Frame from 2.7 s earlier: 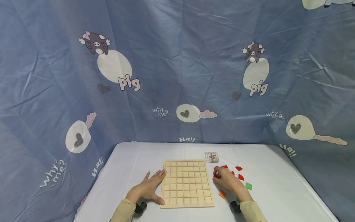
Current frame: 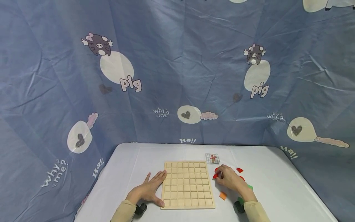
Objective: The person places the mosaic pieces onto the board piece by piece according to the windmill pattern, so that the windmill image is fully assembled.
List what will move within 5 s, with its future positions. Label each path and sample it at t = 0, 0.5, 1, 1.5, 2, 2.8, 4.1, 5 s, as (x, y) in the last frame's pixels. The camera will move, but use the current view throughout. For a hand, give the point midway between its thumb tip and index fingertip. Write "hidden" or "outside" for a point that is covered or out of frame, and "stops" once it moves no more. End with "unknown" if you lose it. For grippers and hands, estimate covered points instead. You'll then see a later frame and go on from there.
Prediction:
red quarter-circle mosaic piece: (215, 176) (213, 167) (202, 164) (191, 166) (186, 169) stops
right hand: (212, 176) (211, 168) (199, 165) (187, 167) (184, 169) (182, 170) (186, 167) (213, 172)

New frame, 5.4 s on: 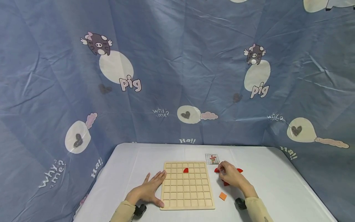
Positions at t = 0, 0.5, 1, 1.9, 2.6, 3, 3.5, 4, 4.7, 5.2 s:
red quarter-circle mosaic piece: (217, 170) (217, 170) (217, 170) (217, 172) (217, 171) (215, 171) (215, 171) (215, 171) (214, 170) (210, 170)
right hand: (215, 172) (216, 169) (214, 170) (214, 171) (214, 171) (213, 172) (213, 172) (212, 172) (212, 171) (206, 170)

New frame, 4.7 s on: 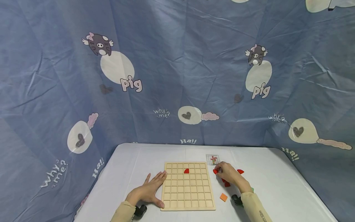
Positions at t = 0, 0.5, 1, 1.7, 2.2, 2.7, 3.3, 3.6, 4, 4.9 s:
red quarter-circle mosaic piece: (215, 171) (210, 170) (202, 172) (192, 174) (188, 175) stops
right hand: (212, 172) (206, 171) (198, 173) (188, 175) (184, 177) stops

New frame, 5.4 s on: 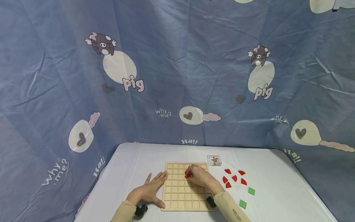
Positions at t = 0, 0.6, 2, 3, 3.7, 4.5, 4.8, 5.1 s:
right hand: (184, 177) (184, 178) (186, 175) (219, 174) (221, 180) (218, 177) stops

